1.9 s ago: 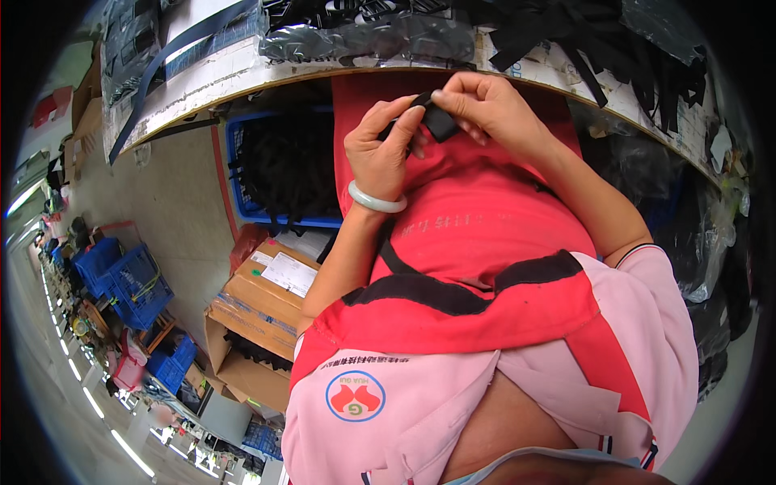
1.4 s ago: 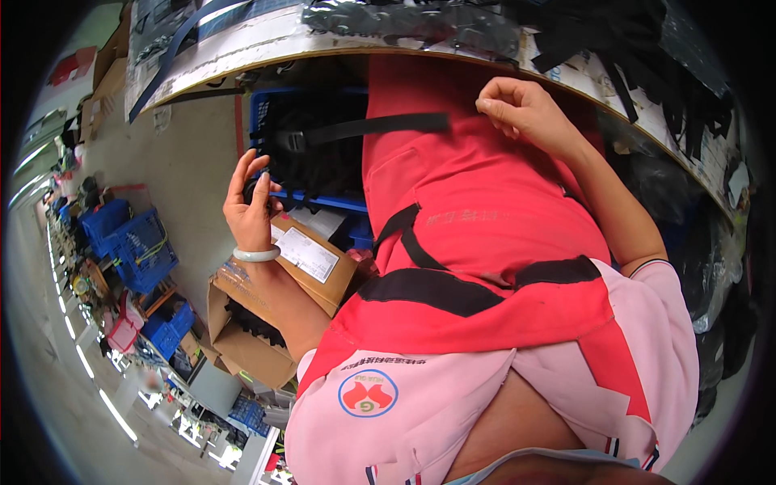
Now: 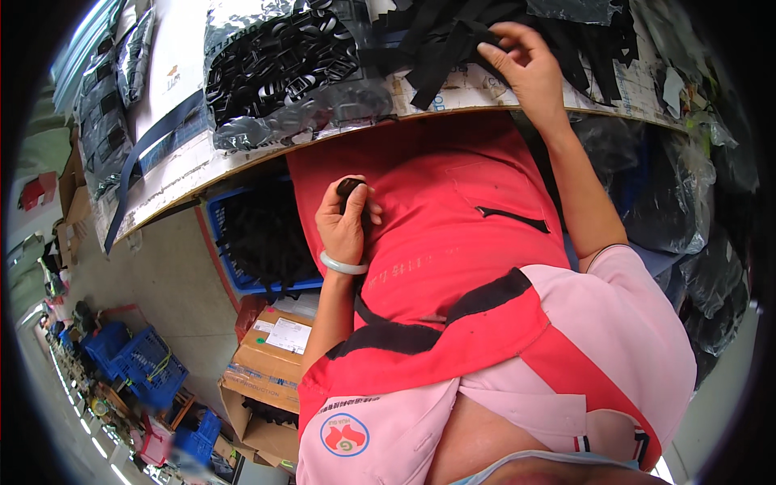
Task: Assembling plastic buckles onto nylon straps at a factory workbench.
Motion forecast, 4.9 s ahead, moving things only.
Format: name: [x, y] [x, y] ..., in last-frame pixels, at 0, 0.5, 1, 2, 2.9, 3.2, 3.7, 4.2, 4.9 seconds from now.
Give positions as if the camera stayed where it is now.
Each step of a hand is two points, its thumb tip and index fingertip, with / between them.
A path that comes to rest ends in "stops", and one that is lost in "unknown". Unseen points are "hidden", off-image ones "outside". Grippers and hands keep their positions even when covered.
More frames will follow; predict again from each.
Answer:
black nylon strap: [483, 34] [549, 67] [416, 187] [420, 186] [397, 195] [391, 196] hidden hidden hidden
black plastic buckle: [349, 187] [365, 180] [370, 166] [375, 170] [390, 179] [392, 212] hidden hidden hidden
black nylon strap: hidden hidden [408, 127] [408, 127] hidden hidden hidden [364, 208] [386, 210]
black plastic buckle: hidden hidden hidden hidden hidden hidden hidden [328, 193] [339, 181]
left hand: [361, 186]/[361, 179] [368, 185]/[381, 179] [374, 182]/[374, 173] [380, 188]/[375, 175] [381, 186]/[383, 178] [381, 223]/[388, 221] [239, 273]/[235, 263] [335, 199]/[334, 197] [351, 193]/[353, 181]
right hand: [494, 43]/[510, 30] [551, 53]/[541, 39] [392, 170]/[400, 181] [385, 162]/[380, 173] [396, 170]/[398, 179] [412, 152]/[413, 156] [402, 137]/[387, 122] [361, 190]/[358, 185] [356, 182]/[362, 194]

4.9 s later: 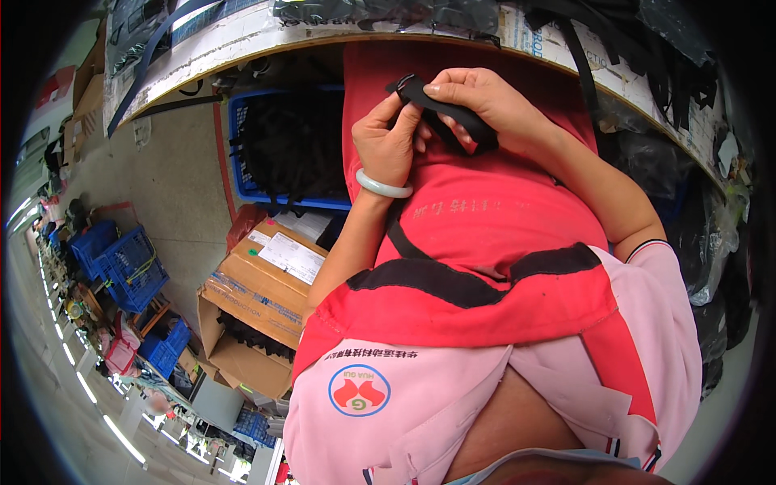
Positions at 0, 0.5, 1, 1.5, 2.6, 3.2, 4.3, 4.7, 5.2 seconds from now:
black nylon strap: [470, 124] [476, 132] [455, 119] [443, 103] hidden hidden hidden hidden hidden
black plastic buckle: [407, 86] [412, 82] [421, 81] [427, 80] hidden hidden hidden hidden hidden
black nylon strap: hidden hidden hidden hidden hidden outside [477, 108] [478, 110] [453, 98]
black plastic buckle: hidden hidden hidden hidden [415, 114] [426, 109] [431, 77] [435, 83] [430, 76]
left hand: [418, 102]/[423, 92] [418, 103]/[416, 88] [414, 86]/[426, 84] [424, 95]/[422, 80] [429, 122]/[416, 80] [429, 114]/[433, 113] [428, 97]/[426, 80] [438, 108]/[439, 94] [426, 82]/[428, 72]
right hand: [433, 89]/[435, 104] [431, 76]/[428, 88] [437, 89]/[430, 74] [444, 79]/[447, 88] [428, 110]/[424, 115] [523, 5]/outside [456, 73]/[447, 83] [448, 80]/[439, 83] [456, 86]/[457, 83]

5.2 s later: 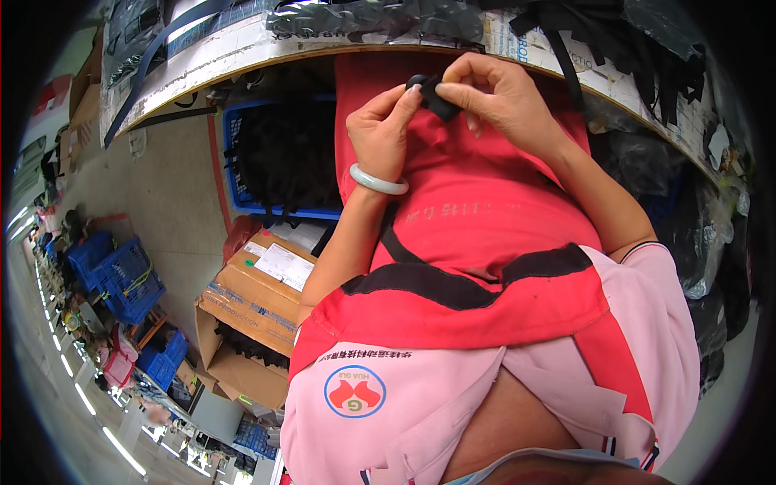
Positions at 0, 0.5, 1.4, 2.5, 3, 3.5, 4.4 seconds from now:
black plastic buckle: [420, 85] [437, 98] hidden hidden hidden hidden hidden
handful of black plastic buckles: hidden hidden hidden outside [403, 71] [438, 153] [423, 134]
black plastic buckle: hidden hidden hidden hidden [438, 55] [468, 127] [440, 81]
left hand: [416, 90]/[418, 81] [428, 104]/[427, 89] [332, 63]/[327, 44] outside [381, 30]/[399, 31] [457, 118]/[474, 138] [432, 92]/[442, 96]
right hand: [445, 94]/[446, 90] [450, 88]/[451, 102] [438, 112]/[440, 114] [452, 56]/[445, 38] [462, 67]/[463, 53] [488, 128]/[480, 116] [503, 72]/[501, 55]

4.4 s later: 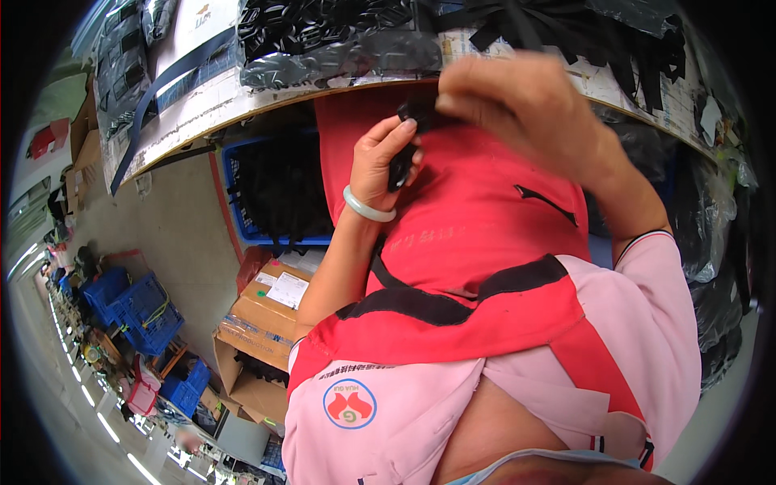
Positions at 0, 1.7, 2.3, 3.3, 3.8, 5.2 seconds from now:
handful of black plastic buckles: [400, 166] [409, 176] [404, 181] [317, 258] [315, 265] [377, 183]
black nylon strap: [521, 30] [440, 139] [423, 144] [327, 226] [329, 236] hidden
black plastic buckle: [410, 113] [418, 111] [416, 119] [325, 207] [328, 215] hidden
left hand: [403, 126]/[414, 127] [406, 116]/[406, 107] [404, 125]/[405, 118] [314, 207]/[322, 204] [318, 216]/[324, 210] [386, 153]/[387, 128]
right hand: [456, 104]/[452, 88] [433, 123]/[445, 131] [429, 109]/[430, 123] [343, 200]/[350, 207] [332, 213]/[336, 218] [406, 122]/[410, 146]

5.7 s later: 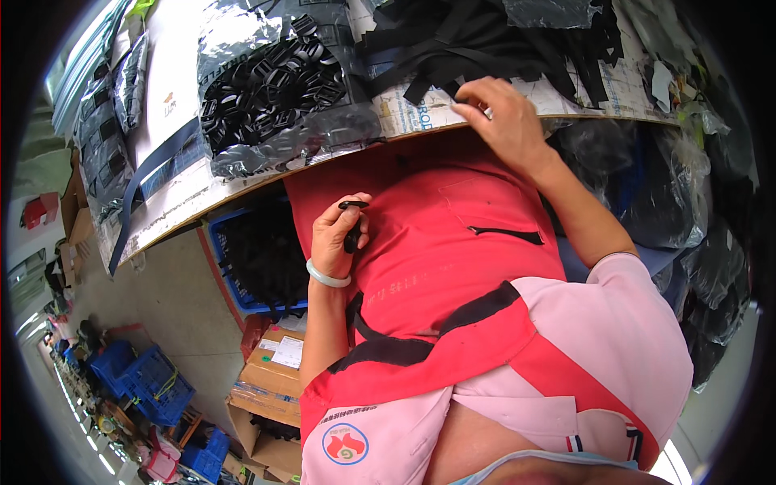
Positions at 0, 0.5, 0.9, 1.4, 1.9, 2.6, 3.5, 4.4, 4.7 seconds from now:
handful of black plastic buckles: [352, 236] hidden hidden hidden hidden [358, 232] [274, 307] [343, 247] [357, 242]
black nylon strap: [451, 89] [406, 138] [408, 196] [403, 213] [384, 194] [377, 208] hidden hidden hidden
black plastic buckle: [353, 205] [419, 230] [400, 224] [369, 187] [366, 184] [358, 191] hidden hidden hidden
left hand: [353, 204]/[360, 196] [417, 241]/[422, 234] [404, 233]/[407, 224] [376, 203]/[373, 190] [370, 202]/[368, 189] [351, 196]/[354, 189] [261, 284]/[259, 275] [340, 216]/[353, 210] [354, 210]/[371, 218]
right hand: [462, 107]/[469, 99] [445, 234]/[441, 223] [430, 177]/[424, 177] [390, 196]/[394, 209] [383, 175]/[381, 189] [383, 209]/[400, 213] [355, 214]/[358, 218] [367, 209]/[372, 213] [388, 173]/[388, 165]

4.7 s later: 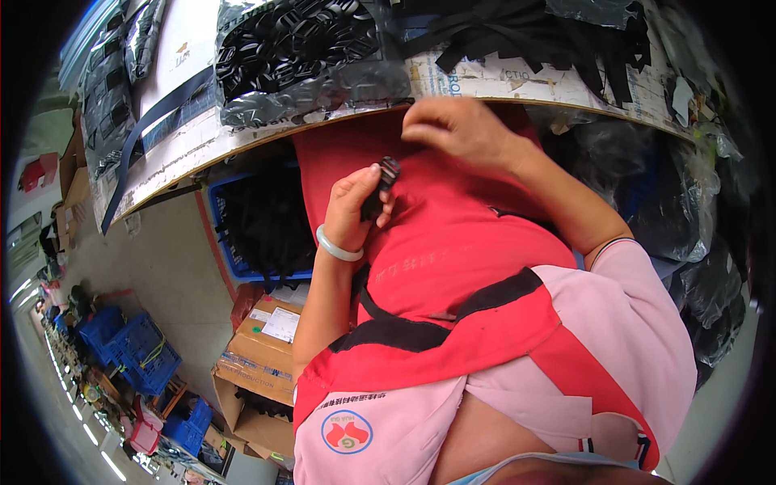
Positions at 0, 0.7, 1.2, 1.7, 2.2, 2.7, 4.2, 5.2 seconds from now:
handful of black plastic buckles: [371, 206] [371, 192] [364, 179] [368, 188] [374, 190] [337, 226] [359, 198] [365, 186]
black nylon strap: hidden [399, 98] [432, 166] [388, 160] [401, 177] [382, 188] hidden hidden
black plastic buckle: [388, 171] [381, 150] [380, 139] [376, 155] [385, 151] [353, 199] hidden hidden
black nylon strap: hidden hidden hidden hidden hidden hidden [491, 64] [422, 170]
black plastic buckle: hidden hidden hidden hidden hidden hidden [369, 164] [377, 147]
left hand: [371, 171]/[389, 182] [372, 160]/[384, 156] [382, 156]/[375, 145] [366, 155]/[380, 146] [374, 155]/[377, 148] [329, 192]/[346, 184] [357, 163]/[370, 176] [384, 164]/[379, 151]
right hand: [413, 135]/[412, 128] [421, 110]/[417, 92] [397, 132]/[396, 145] [383, 156]/[381, 145] [392, 162]/[416, 173] [388, 127]/[389, 136] [495, 64]/[490, 52] [390, 132]/[388, 140]

